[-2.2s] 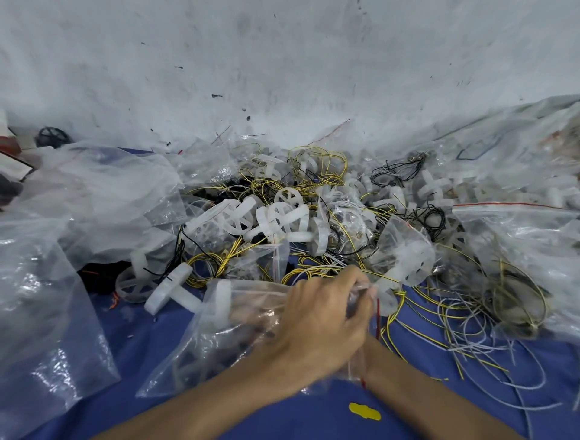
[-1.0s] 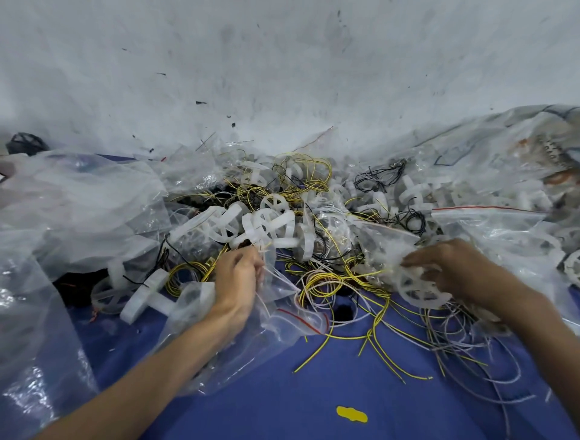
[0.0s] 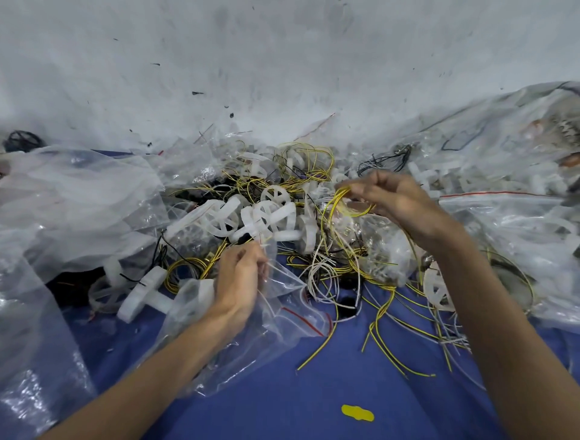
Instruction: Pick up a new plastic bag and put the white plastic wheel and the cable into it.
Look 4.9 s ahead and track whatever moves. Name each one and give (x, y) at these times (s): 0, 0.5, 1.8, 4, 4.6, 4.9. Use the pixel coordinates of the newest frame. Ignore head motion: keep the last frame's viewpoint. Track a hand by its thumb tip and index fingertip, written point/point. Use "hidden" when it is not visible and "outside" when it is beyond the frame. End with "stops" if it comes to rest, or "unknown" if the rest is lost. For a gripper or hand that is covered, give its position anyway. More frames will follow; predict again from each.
clear zip bag with red seal: (246, 334) (247, 334) (246, 339) (240, 333) (243, 348) (244, 347)
white plastic wheel: (198, 308) (197, 309) (201, 328) (183, 347) (211, 300) (212, 299)
coiled yellow cable: (352, 209) (369, 179) (337, 211) (216, 331) (233, 361) (231, 359)
left hand: (262, 257)/(267, 272) (263, 259)/(267, 275) (299, 260)/(293, 267) (284, 281)/(340, 261) (298, 317)/(312, 326) (299, 318)/(313, 328)
right hand: (348, 191)/(361, 198) (382, 156)/(377, 169) (312, 200)/(300, 200) (282, 319)/(282, 312) (285, 265)/(295, 247) (295, 250)/(294, 242)

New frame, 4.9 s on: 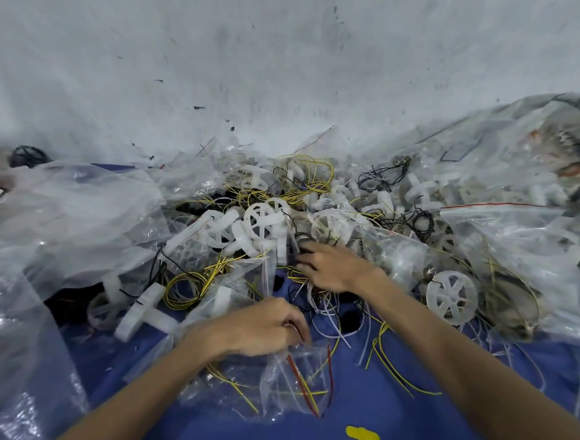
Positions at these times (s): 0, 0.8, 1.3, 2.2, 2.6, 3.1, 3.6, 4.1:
clear zip bag with red seal: (245, 365) (240, 366) (241, 348) (236, 355) (238, 355) (238, 355) (240, 354) (247, 331)
coiled yellow cable: (231, 379) (230, 379) (241, 367) (246, 370) (243, 372) (241, 371) (241, 373) (225, 358)
coiled black cable: hidden hidden (447, 227) (396, 244) stops
small clear plastic bag: (399, 257) (412, 250) (431, 281) (431, 276) stops
small clear packet of parts: (254, 274) (254, 274) (254, 274) (254, 274) (254, 274) (271, 261) (307, 232) (344, 233)
white plastic wheel: (265, 223) (265, 223) (265, 223) (253, 226) (267, 221) (268, 228) (272, 224) (272, 224)
left hand: (300, 334)/(315, 344) (298, 332)/(314, 343) (277, 276)/(291, 271) (278, 291)/(292, 293) (282, 299)/(297, 296) (286, 299)/(302, 298) (284, 294)/(303, 295) (259, 281)/(287, 262)
right hand: (296, 263)/(295, 255) (324, 260)/(318, 228) (399, 242)/(385, 226) (249, 239)/(249, 219) (259, 252)/(261, 245) (262, 224)/(253, 214) (318, 205)/(322, 210) (362, 231)/(356, 214)

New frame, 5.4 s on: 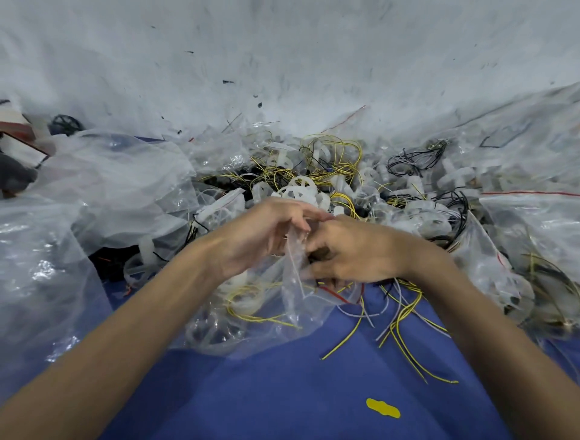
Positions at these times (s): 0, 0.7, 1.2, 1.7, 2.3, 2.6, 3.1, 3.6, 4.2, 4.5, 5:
clear zip bag with red seal: (267, 299) (261, 291) (265, 327) (265, 320) (272, 317) (272, 310) (274, 305) (298, 306) stops
white plastic wheel: (222, 318) (230, 307) (237, 286) (237, 286) (221, 321) (222, 321) (225, 316) (235, 303) stops
coiled yellow cable: (249, 304) (257, 296) (256, 291) (257, 292) (262, 311) (261, 306) (264, 305) (268, 307) stops
coiled white cable: (358, 262) (358, 262) (358, 262) (358, 262) (354, 267) (358, 265) (374, 234) (362, 189) (344, 196) (340, 189) (343, 176)
left hand: (304, 231)/(336, 224) (295, 207)/(325, 206) (340, 312)/(352, 317) (344, 313)/(352, 313) (295, 278)/(295, 277) (289, 251)/(282, 269) (292, 249)/(283, 263) (350, 197)/(333, 183) (326, 179)/(321, 185) (319, 185)/(324, 186) (347, 186)/(352, 186)
right hand: (295, 273)/(305, 277) (301, 265)/(307, 273) (355, 229)/(342, 217) (358, 242)/(352, 242) (343, 257)/(350, 254) (348, 267)/(360, 262) (376, 228)/(379, 238) (369, 192)/(365, 202) (350, 186)/(353, 193) (354, 193)/(347, 186) (354, 150)/(355, 185)

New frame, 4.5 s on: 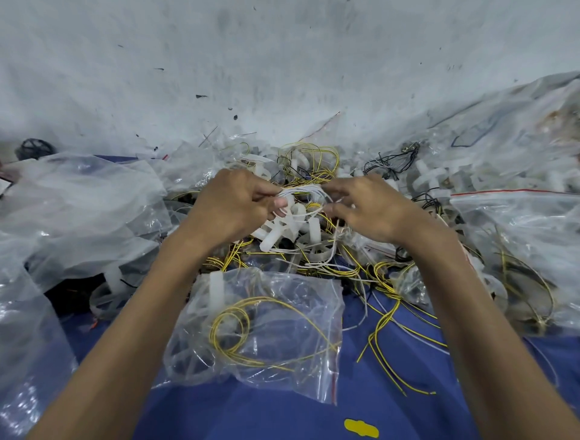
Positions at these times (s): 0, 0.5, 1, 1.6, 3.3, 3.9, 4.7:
clear zip bag with red seal: (258, 331) (258, 331) (258, 331) (255, 345) (232, 321) (227, 324) (243, 330)
white plastic wheel: (201, 328) (201, 328) (201, 328) (205, 313) (189, 353) (189, 354) (184, 349)
coiled yellow cable: (237, 331) (237, 331) (237, 331) (269, 365) (216, 331) (214, 331) (222, 341)
coiled white cable: (306, 201) (306, 189) (298, 186) (333, 191) (242, 314) (217, 320) (230, 327)
left hand: (286, 199)/(291, 200) (311, 200)/(315, 199) (316, 223)/(312, 209) (368, 339)/(299, 322) (326, 249)/(310, 262) (328, 249)/(318, 263) (264, 307)/(243, 315)
right hand: (323, 205)/(316, 197) (317, 162)/(323, 196) (286, 185)/(292, 220) (330, 163)/(303, 201) (261, 293)/(254, 290) (311, 298)/(308, 303) (348, 260)/(328, 245)

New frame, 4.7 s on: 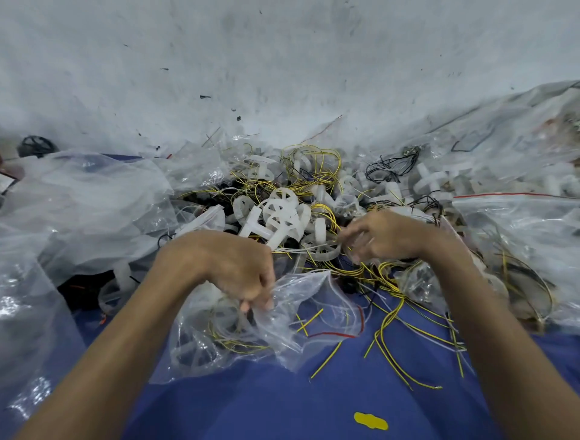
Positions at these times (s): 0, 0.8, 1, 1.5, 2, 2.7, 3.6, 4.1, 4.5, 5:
clear zip bag with red seal: (258, 325) (255, 324) (255, 323) (255, 312) (263, 295) (242, 320) (245, 326) (244, 327) (245, 326) (248, 323)
white plastic wheel: (195, 345) (198, 346) (197, 346) (201, 341) (220, 338) (199, 345) stops
coiled yellow cable: (234, 337) (235, 338) (235, 337) (237, 334) (259, 317) (242, 341) stops
coiled white cable: (245, 322) (245, 322) (244, 323) (246, 315) (263, 299) (260, 320) (260, 324) (262, 323) (261, 322) hidden
coiled black cable: (417, 242) (417, 242) (417, 242) (417, 242) (417, 242) (417, 242) (417, 242) (417, 242) (404, 247) (388, 207)
small black round part: (349, 284) (355, 247) (357, 245) hidden hidden hidden hidden hidden hidden hidden
small clear packet of parts: (371, 235) (371, 235) (371, 235) (371, 235) (371, 235) (371, 235) (369, 232) (333, 203) (332, 210) (332, 210)
left hand: (275, 304)/(256, 312) (263, 308)/(249, 315) (248, 300)/(237, 311) (279, 244)/(266, 268) (260, 241)/(246, 262) (220, 296)/(218, 283) (228, 301)/(225, 285) (231, 301)/(219, 294) (235, 298)/(226, 294) (259, 282)/(241, 287)
right hand: (354, 259)/(334, 245) (352, 245)/(343, 244) (357, 247)/(347, 245) (334, 239)/(329, 236) (320, 230)/(318, 237) (300, 241)/(298, 233) (396, 222)/(390, 214) (355, 219)/(347, 211) (399, 243)/(407, 242) (369, 191)/(385, 192)

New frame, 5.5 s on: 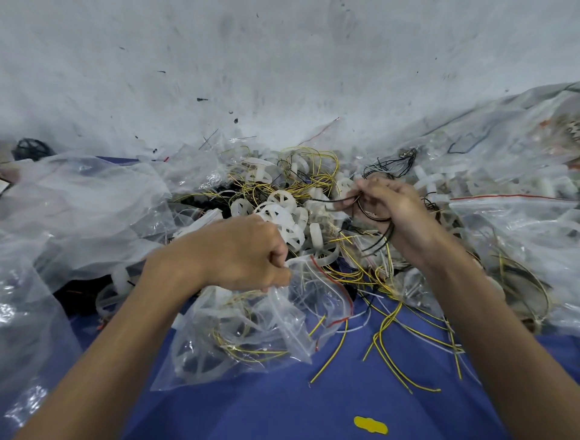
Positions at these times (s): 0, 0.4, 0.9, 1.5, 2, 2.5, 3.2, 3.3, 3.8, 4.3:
clear zip bag with red seal: (254, 325) (255, 325) (254, 321) (253, 312) (245, 319) (243, 322) (249, 321) (249, 318) (261, 299) (249, 264)
white plastic wheel: (201, 349) (202, 349) (205, 349) (203, 349) (199, 352) (195, 351) (204, 350) (205, 349) (215, 347) (212, 334)
coiled yellow cable: (237, 347) (239, 346) (239, 345) (237, 342) (238, 344) (243, 351) (244, 346) (244, 346) (257, 332) (258, 296)
coiled black cable: (373, 213) (379, 196) (369, 197) (335, 230) (267, 300) (241, 322) (234, 334) (235, 333) (244, 326) (229, 307)
left hand: (293, 274)/(266, 282) (295, 265)/(269, 273) (300, 247)/(270, 262) (289, 230)/(263, 247) (329, 221)/(306, 245) (331, 238)/(306, 257) (312, 231)/(291, 254) (314, 227)/(292, 252) (278, 196)/(264, 227) (235, 146)/(236, 176)
right hand: (350, 182)/(353, 196) (370, 174)/(351, 171) (357, 170)/(355, 202) (327, 201)/(322, 215) (287, 302)/(289, 312) (265, 313)/(272, 320) (318, 318)/(325, 327) (318, 316)/(322, 328) (312, 294)/(311, 293) (328, 224)/(306, 221)

